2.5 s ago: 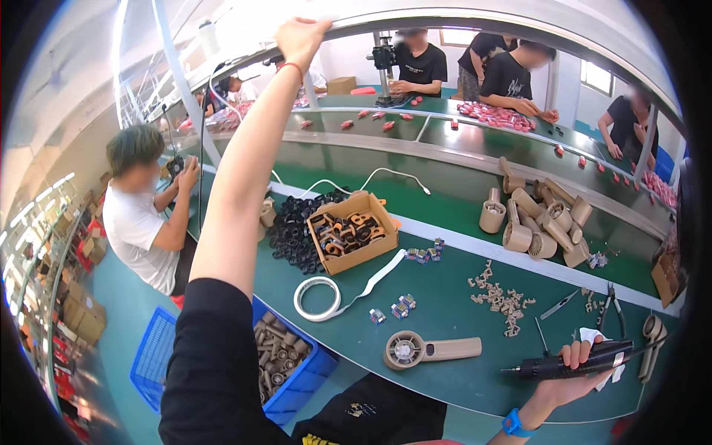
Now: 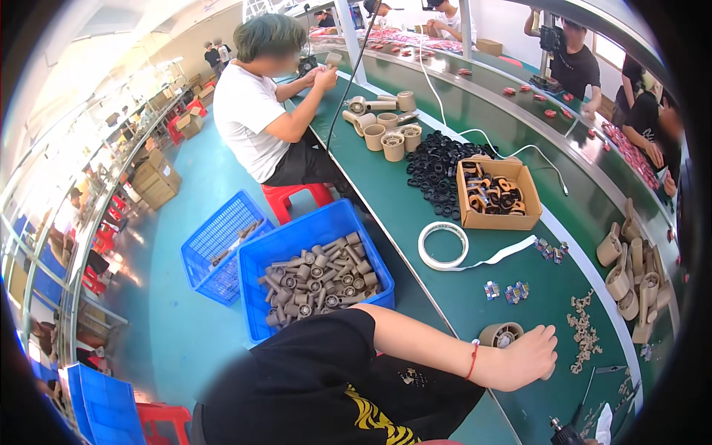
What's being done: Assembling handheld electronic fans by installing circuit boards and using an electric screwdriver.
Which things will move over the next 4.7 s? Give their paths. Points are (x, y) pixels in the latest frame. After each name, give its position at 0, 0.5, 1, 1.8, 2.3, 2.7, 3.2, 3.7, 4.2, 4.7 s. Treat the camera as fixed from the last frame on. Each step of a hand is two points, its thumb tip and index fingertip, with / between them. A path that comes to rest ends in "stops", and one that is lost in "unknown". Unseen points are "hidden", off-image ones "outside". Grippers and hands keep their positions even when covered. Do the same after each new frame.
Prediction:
beige handheld fan body: (507, 337) (445, 373) (475, 404) (453, 394) (453, 398) (453, 398) (484, 397) (491, 385) stops
black electric screwdriver: hidden hidden (568, 415) outside outside outside (592, 403) (607, 393) (614, 385) (608, 404)
beige fan handle cover: hidden (485, 375) (476, 406) (461, 411) (461, 420) (461, 420) (494, 392) (508, 377) (511, 370) (512, 370)
left hand: (525, 370)/(539, 355) (478, 400)/(499, 380) (470, 422)/(484, 410) (469, 433)/(485, 411) (471, 438)/(482, 416) (469, 436)/(484, 417) (510, 406)/(529, 378) (531, 386)/(540, 366) (539, 378)/(542, 365) (535, 378)/(543, 351)

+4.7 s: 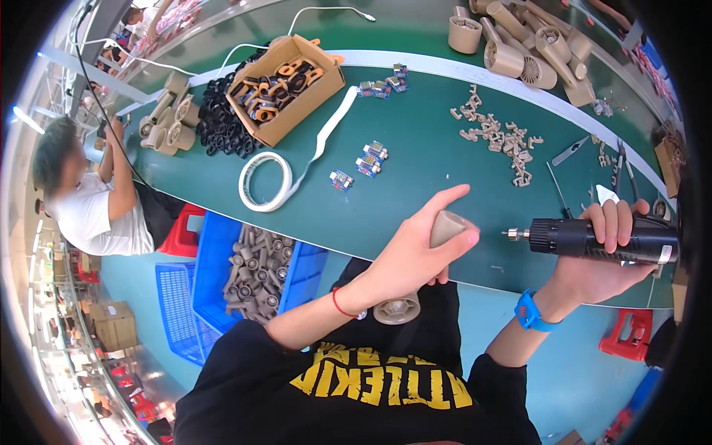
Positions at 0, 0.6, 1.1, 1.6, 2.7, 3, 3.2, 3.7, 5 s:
beige handheld fan body: (423, 267) (431, 271) hidden (177, 59) (415, 225) (422, 233) (422, 234) (426, 236) (442, 243)
black electric screwdriver: (601, 238) (605, 311) (634, 289) (626, 285) (624, 225) stops
beige fan handle cover: (442, 234) (432, 269) (305, 129) (185, 16) (456, 228) (523, 214) (524, 220) (510, 215) (496, 207)
left hand: (471, 232)/(462, 189) (465, 287)/(463, 270) unknown
right hand: (655, 257)/(641, 205) (641, 248)/(631, 220) (648, 264)/(646, 234) (653, 274)/(644, 241) (464, 248)/(478, 218) (518, 242)/(538, 216) (530, 241)/(543, 215) (483, 252)/(497, 211) (469, 250)/(458, 227)

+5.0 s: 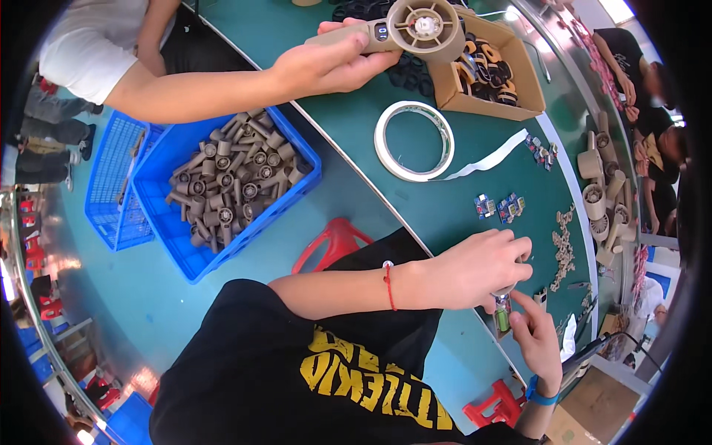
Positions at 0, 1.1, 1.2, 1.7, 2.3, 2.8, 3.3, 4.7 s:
beige handheld fan body: (501, 303) (496, 297) (495, 298) (493, 301) (497, 298) (495, 291) stops
left hand: (486, 307)/(508, 283) (480, 294)/(516, 275) (478, 295)/(516, 276) (474, 297)/(514, 280) (480, 300)/(511, 279) (479, 293)/(512, 275) unknown
right hand: (512, 317)/(509, 294) (505, 323)/(506, 296) (509, 321)/(509, 291) (502, 320)/(500, 307) (504, 314)/(507, 304) (508, 314)/(509, 293) (510, 306)/(500, 294) (511, 309)/(505, 313)

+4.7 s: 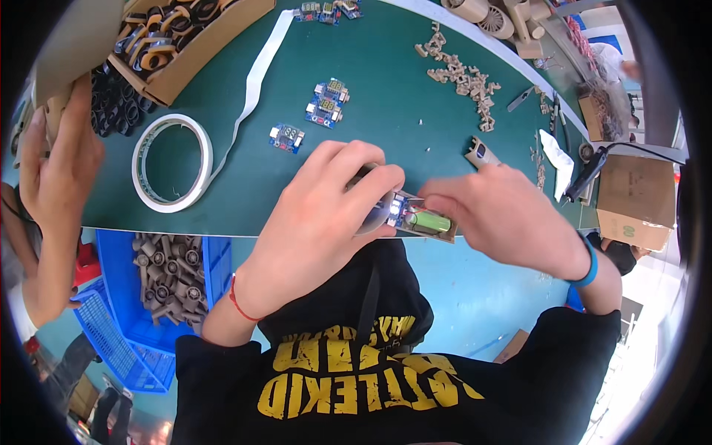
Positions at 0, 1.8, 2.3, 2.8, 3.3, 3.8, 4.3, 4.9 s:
beige handheld fan body: (398, 210) (386, 208) (392, 206) (393, 209) (380, 206) (381, 208) (391, 219) (395, 219)
beige fan handle cover: (483, 155) (495, 167) (499, 181) (502, 175) (428, 217) (422, 216) (440, 235) (438, 246)
left hand: (380, 230)/(394, 187) (361, 221)/(372, 182) (369, 223)/(382, 180) (369, 224)/(385, 183) (366, 232)/(393, 175) (361, 231)/(387, 183) (371, 234)/(412, 178) (396, 251)/(411, 155)
right hand: (442, 204)/(442, 210) (491, 161)/(493, 139) (489, 162)/(471, 160) (503, 162)/(484, 147) (413, 232)/(416, 188) (405, 230)/(408, 186) (421, 257)/(430, 214) (402, 258)/(422, 223)

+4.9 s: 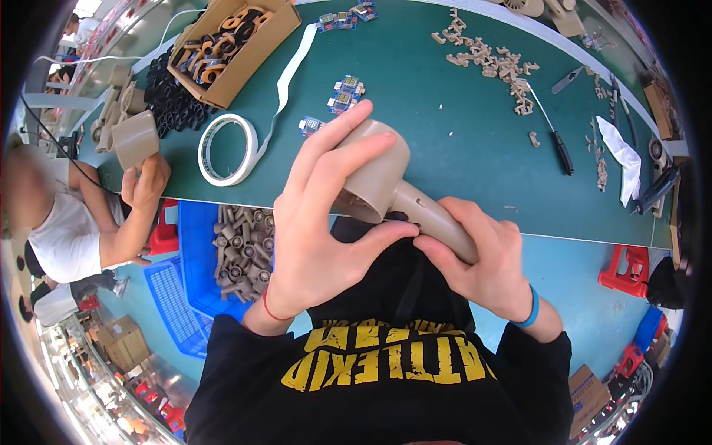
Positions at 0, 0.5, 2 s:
beige handheld fan body: (400, 198) (339, 167) (411, 128)
beige fan handle cover: (436, 226) (375, 205) (411, 171)
small beige plastic button piece: (534, 139) (534, 139) (442, 144)
left hand: (405, 233)/(386, 128) (355, 186)/(385, 158) (426, 183)/(425, 118)
right hand: (419, 244)/(437, 207) (469, 188)/(471, 174) (447, 156)/(451, 130)

